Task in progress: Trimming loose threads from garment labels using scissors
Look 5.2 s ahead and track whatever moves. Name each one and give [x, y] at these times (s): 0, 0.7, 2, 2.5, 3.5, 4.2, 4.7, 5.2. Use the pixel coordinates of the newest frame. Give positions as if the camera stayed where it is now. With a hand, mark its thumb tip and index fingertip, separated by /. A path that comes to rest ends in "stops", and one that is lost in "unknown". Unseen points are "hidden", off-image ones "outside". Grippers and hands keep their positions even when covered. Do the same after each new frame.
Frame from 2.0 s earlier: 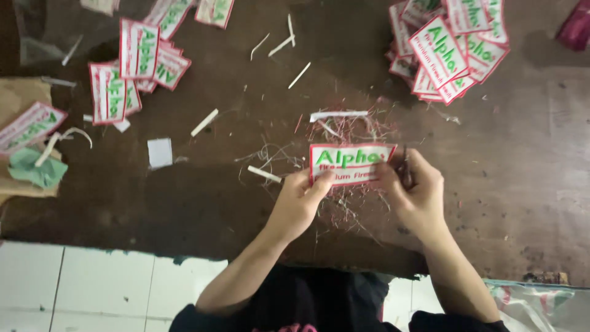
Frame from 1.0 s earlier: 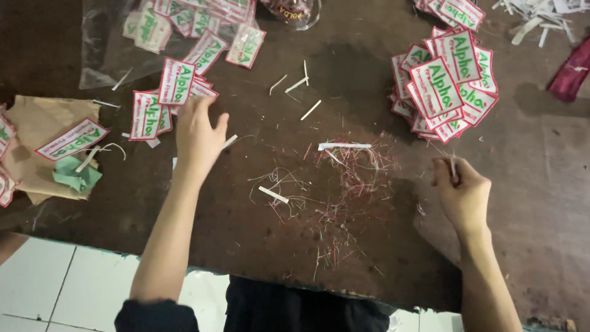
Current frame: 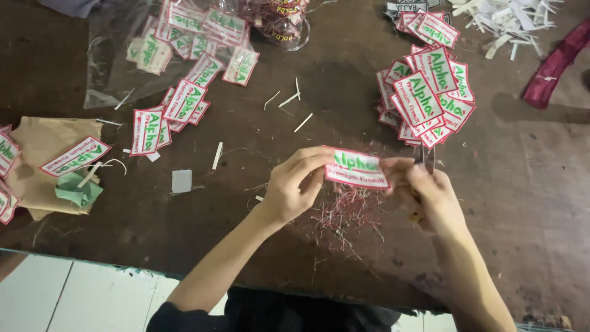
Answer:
metal thread snips: [427, 161] [402, 176] [352, 185] [370, 182] [392, 179] [348, 185] stops
left hand: [326, 168]/[335, 160] [330, 169]/[336, 165] [336, 184]/[343, 175] [333, 182]/[343, 176] [334, 181]/[334, 174] [326, 173]/[327, 174] [321, 172]/[326, 173] [334, 179]/[335, 170]
right hand: [414, 162]/[384, 164] [374, 177]/[378, 174] [348, 192]/[359, 175] [359, 184]/[377, 167] [373, 175]/[380, 160] [348, 192]/[356, 179] [348, 189]/[351, 183] [346, 189]/[357, 177]

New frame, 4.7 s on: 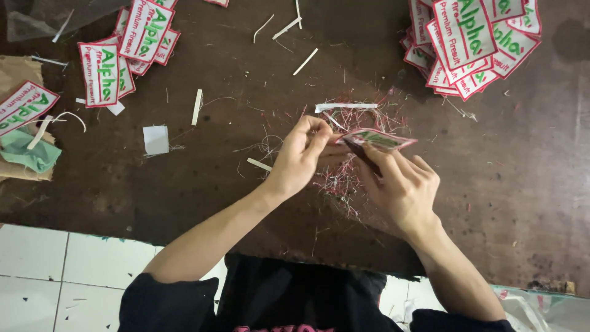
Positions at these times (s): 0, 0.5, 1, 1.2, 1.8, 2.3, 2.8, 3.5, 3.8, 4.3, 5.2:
red-bordered Alpha label: [376, 140] [376, 132] [375, 131] [375, 129] [373, 132] [375, 136] [373, 134] [361, 142] [362, 140] [357, 147] [358, 139]
metal thread snips: [363, 155] [363, 148] [371, 146] [368, 145] [375, 148] [366, 150] [364, 152] [376, 150] [371, 150] [366, 147] [370, 153]
left hand: [328, 133]/[333, 134] [343, 142]/[345, 130] [343, 145]/[348, 132] [342, 139]/[347, 127] [342, 146]/[348, 133] [343, 152]/[348, 135] [342, 146]/[349, 129] [333, 142]/[328, 136] [341, 142]/[348, 123] [344, 146]/[356, 140] [336, 135]/[347, 133]
right hand: [360, 157]/[366, 150] [358, 156]/[374, 142] [360, 157]/[380, 139] [362, 160]/[381, 143] [372, 156]/[382, 144] [364, 159]/[370, 145] [360, 160]/[371, 143] [367, 159]/[383, 143] [362, 160]/[381, 145] stops

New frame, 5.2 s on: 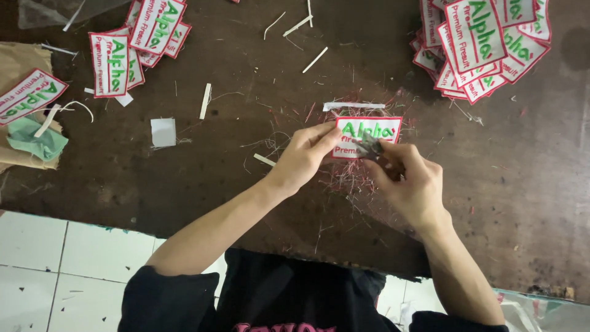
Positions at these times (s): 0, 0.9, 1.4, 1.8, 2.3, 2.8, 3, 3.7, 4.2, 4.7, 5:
red-bordered Alpha label: [366, 137] [366, 146] [383, 147] [369, 135] [369, 141] [362, 151] [367, 135] [367, 139] [360, 150] [362, 143] [365, 150]
metal thread snips: [376, 152] [395, 159] [364, 160] [399, 161] [387, 142] [385, 139] [389, 141] [385, 144] [379, 142] [382, 147] [378, 151]
left hand: [344, 133]/[354, 131] [347, 143]/[358, 140] [358, 161]/[363, 149] [345, 139]/[353, 131] [356, 143]/[364, 134] [360, 153]/[368, 155] [354, 147]/[364, 144] [349, 143]/[361, 141] [355, 143]/[368, 155] [348, 135]/[360, 148] [349, 144]/[358, 159]
right hand: [367, 163]/[383, 144] [372, 160]/[394, 138] [372, 163]/[370, 148] [387, 156]/[393, 158] [378, 149]/[399, 132] [374, 148]/[395, 132] [379, 151]/[398, 135] [373, 150]/[397, 134] [379, 149]/[385, 136] [370, 157]/[394, 138] [371, 157]/[384, 147]

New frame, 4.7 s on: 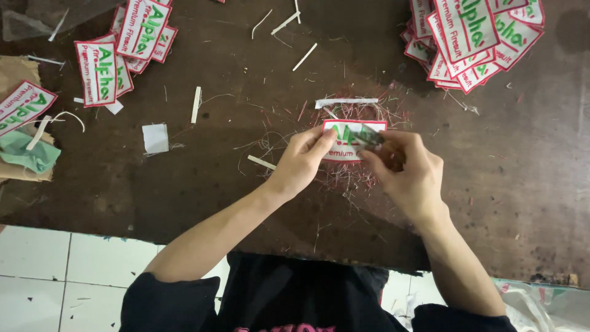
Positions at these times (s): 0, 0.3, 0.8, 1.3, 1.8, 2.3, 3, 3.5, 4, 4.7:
red-bordered Alpha label: [354, 140] [357, 146] [362, 159] [348, 121] [345, 118] [355, 126] [355, 121] [358, 121] [356, 121] [360, 131]
metal thread snips: [375, 142] [371, 147] [396, 146] [375, 150] [371, 149] [371, 152] [367, 152] [365, 154] [363, 155] [437, 117]
left hand: [338, 132]/[352, 145] [340, 141]/[351, 156] [348, 156]/[364, 162] [334, 132]/[341, 102] [336, 132]/[346, 118] [340, 141]/[348, 132] [338, 133]/[351, 128] [343, 139]/[354, 127] [341, 139]/[353, 128] [344, 143]/[357, 144]
right hand: [363, 153]/[387, 133] [365, 153]/[377, 142] [381, 138]/[390, 134] [364, 160]/[382, 145] [359, 161]/[376, 149] [359, 159]/[373, 154] [357, 161]/[374, 158] [354, 161]/[369, 158] [354, 165]/[370, 161] [410, 121]/[408, 124]

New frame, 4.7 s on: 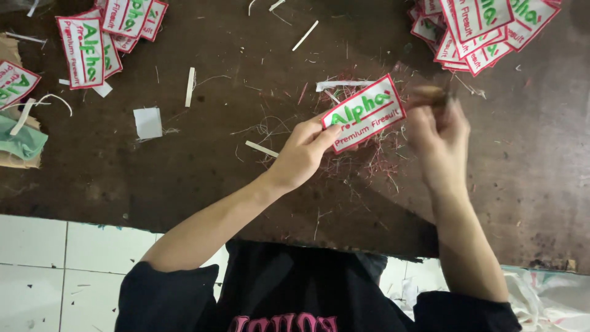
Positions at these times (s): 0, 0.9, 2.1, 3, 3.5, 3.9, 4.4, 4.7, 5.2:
red-bordered Alpha label: [363, 114] [341, 115] [340, 123] [342, 113] [333, 108] [333, 108] [334, 110] [331, 106] [333, 113]
metal thread snips: [444, 100] [391, 129] [413, 120] [387, 166] [392, 127] [393, 127] [387, 131] stops
left hand: [347, 128]/[360, 129] [337, 121]/[351, 108] [334, 137]/[355, 115] [344, 127]/[351, 117] [345, 127]/[351, 121] [347, 125]/[354, 124] [351, 129]/[355, 124] [342, 123]/[345, 116] [348, 132]/[347, 121]
right hand: [416, 104]/[413, 107] [375, 139]/[394, 129] [400, 127]/[410, 104] [372, 149]/[373, 152] [378, 135]/[396, 117] [381, 134]/[397, 119] [375, 137]/[387, 126] [375, 138]/[390, 125] [372, 138]/[379, 132]

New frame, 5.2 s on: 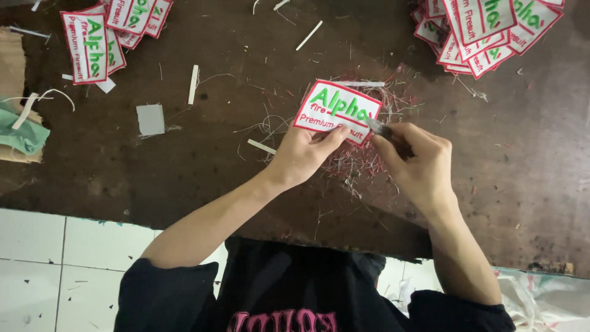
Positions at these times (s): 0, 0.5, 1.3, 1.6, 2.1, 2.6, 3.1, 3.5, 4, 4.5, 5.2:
red-bordered Alpha label: [337, 113] [339, 112] [335, 105] [347, 116] [321, 109] [319, 111] [331, 121] [334, 121] [341, 127] [362, 109] [359, 107]
metal thread snips: [387, 135] [387, 136] [388, 130] [386, 139] [396, 154] [379, 148] [378, 149] [379, 153] [385, 147] [398, 147] [379, 137]
left hand: [351, 132]/[350, 120] [354, 129]/[351, 116] [346, 126]/[344, 114] [360, 130]/[365, 118] [337, 132]/[341, 133] [346, 125]/[344, 116] [355, 133]/[352, 126] [355, 132]/[354, 122] [364, 145]/[361, 141] [347, 111]/[352, 128] [347, 120]/[354, 132]
right hand: [375, 138]/[382, 132] [378, 138]/[385, 133] [378, 139]/[390, 130] [353, 146]/[358, 152] [370, 150]/[372, 165] [366, 155]/[377, 137] [370, 157]/[377, 147] [370, 160]/[376, 153] [364, 150]/[372, 145] [377, 149]/[400, 140] [370, 145]/[379, 138]

